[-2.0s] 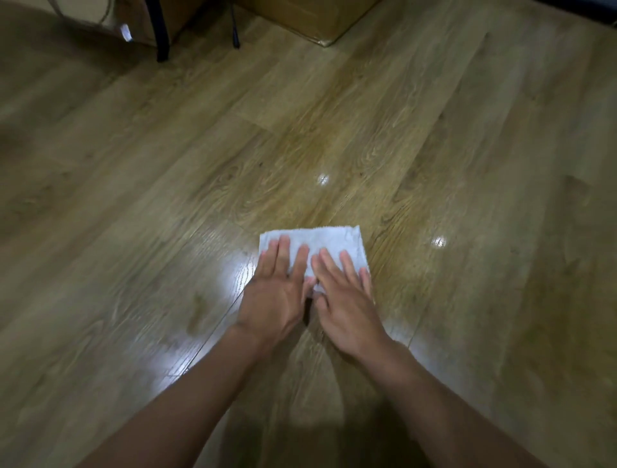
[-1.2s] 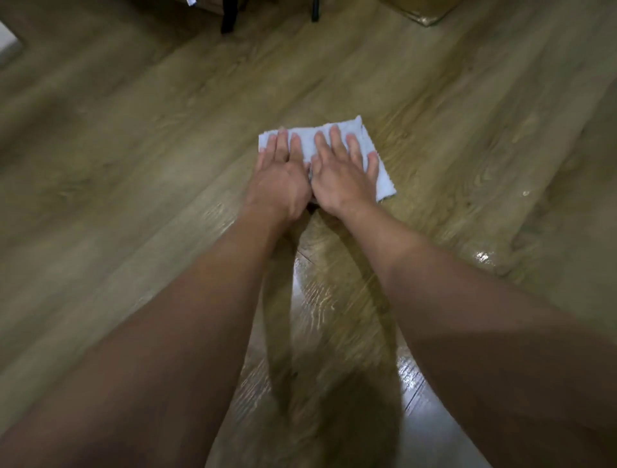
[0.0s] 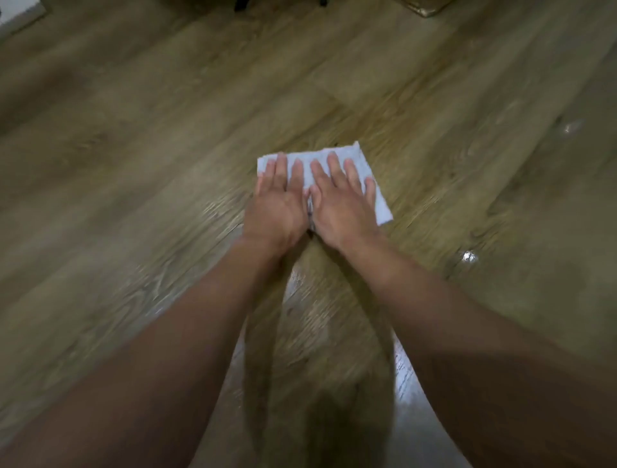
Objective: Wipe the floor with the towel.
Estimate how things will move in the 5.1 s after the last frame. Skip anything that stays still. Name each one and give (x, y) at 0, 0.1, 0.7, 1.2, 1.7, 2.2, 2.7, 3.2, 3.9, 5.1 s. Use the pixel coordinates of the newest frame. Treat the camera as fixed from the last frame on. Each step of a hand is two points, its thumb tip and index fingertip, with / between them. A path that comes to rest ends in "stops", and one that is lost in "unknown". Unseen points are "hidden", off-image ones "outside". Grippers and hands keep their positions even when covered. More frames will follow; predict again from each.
small white towel: (320, 185) (310, 163) (300, 193) (277, 127) (303, 205) (276, 151) (292, 289) (177, 284) (251, 372) (119, 351)
left hand: (298, 187)/(286, 157) (291, 166)/(279, 140) (275, 189)/(266, 160) (264, 130)/(251, 108) (291, 215)/(268, 187) (266, 161)/(243, 139) (274, 317)/(242, 288) (156, 315)/(122, 290) (248, 406)/(202, 378) (102, 382)/(60, 361)
right hand: (314, 185)/(317, 160) (305, 164)/(308, 141) (292, 195)/(295, 170) (273, 130)/(274, 111) (310, 221)/(299, 191) (277, 152)/(265, 132) (298, 315)/(278, 285) (178, 298)/(157, 270) (270, 397)/(239, 367) (165, 374)/(128, 349)

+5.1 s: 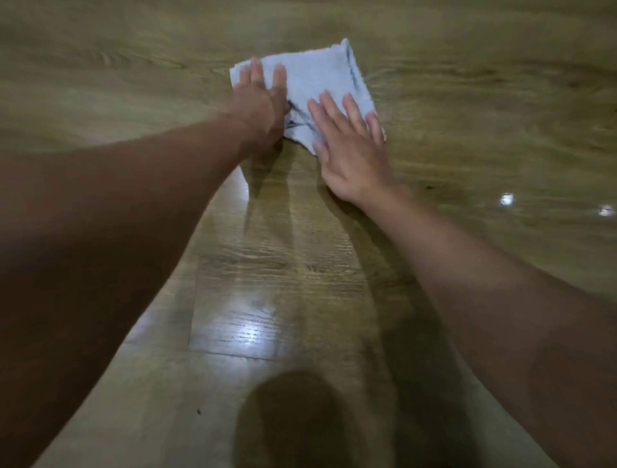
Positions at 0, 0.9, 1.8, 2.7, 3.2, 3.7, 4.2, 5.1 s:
small white towel: (308, 97) (320, 246) (361, 247) (408, 196) (501, 406) (548, 299) (572, 418) (379, 332)
left hand: (282, 105)/(272, 68) (298, 259)/(285, 212) (342, 267)/(336, 216) (388, 210)/(384, 162) (488, 405)/(494, 352) (522, 317)/(536, 266) (544, 429)/(562, 380) (355, 354)/(346, 306)
right hand: (319, 139)/(315, 101) (315, 268)/(314, 225) (365, 276)/(360, 235) (408, 213)/(406, 177) (501, 436)/(500, 388) (560, 304)/(552, 267) (574, 446)/(575, 404) (367, 347)/(363, 302)

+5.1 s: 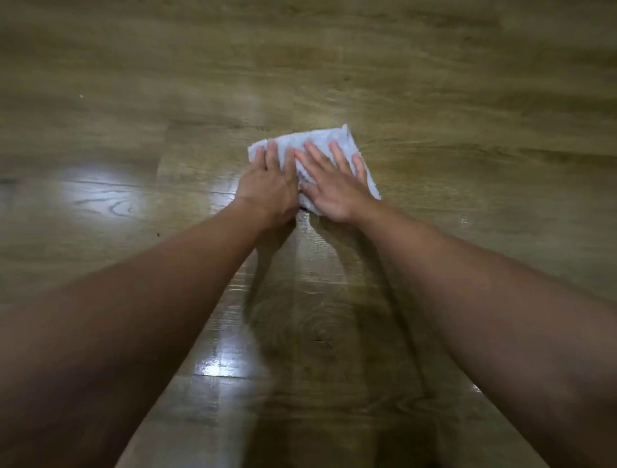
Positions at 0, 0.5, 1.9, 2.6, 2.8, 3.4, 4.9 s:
small white towel: (311, 170) (326, 241) (234, 242) (239, 294) (295, 374) (315, 379) (567, 410)
left hand: (292, 182)/(284, 146) (308, 252)/(302, 224) (212, 256)/(202, 222) (208, 322)/(192, 284) (268, 397)/(254, 353) (296, 412)/(287, 354) (545, 433)/(538, 378)
right hand: (302, 182)/(299, 152) (319, 263)/(313, 229) (224, 273)/(215, 239) (241, 321)/(220, 286) (306, 405)/(280, 359) (327, 419)/(308, 366) (577, 450)/(570, 395)

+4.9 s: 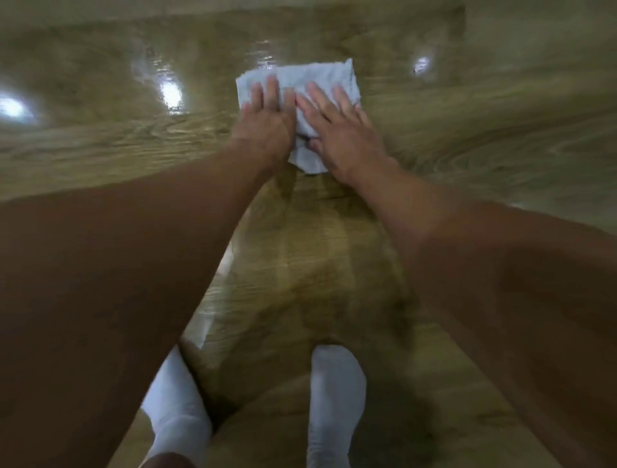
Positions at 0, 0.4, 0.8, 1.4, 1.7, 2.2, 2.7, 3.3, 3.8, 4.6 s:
small white towel: (302, 111) (346, 203) (346, 201) (238, 218) (98, 165) (160, 231) (138, 287) (116, 348) (173, 396) (194, 441)
left hand: (283, 134)/(280, 89) (323, 220)/(328, 175) (323, 216)/(328, 172) (231, 233)/(202, 210) (92, 188)/(54, 171) (146, 255)/(109, 239) (144, 313)/(104, 309) (142, 373)/(107, 374) (191, 427)/(151, 430) (224, 451)/outside
right hand: (310, 143)/(304, 96) (359, 236)/(346, 196) (369, 227)/(346, 192) (240, 243)/(218, 208) (112, 188)/(83, 160) (163, 245)/(132, 224) (163, 302)/(127, 291) (144, 354)/(107, 359) (194, 418)/(154, 418) (215, 446)/(184, 460)

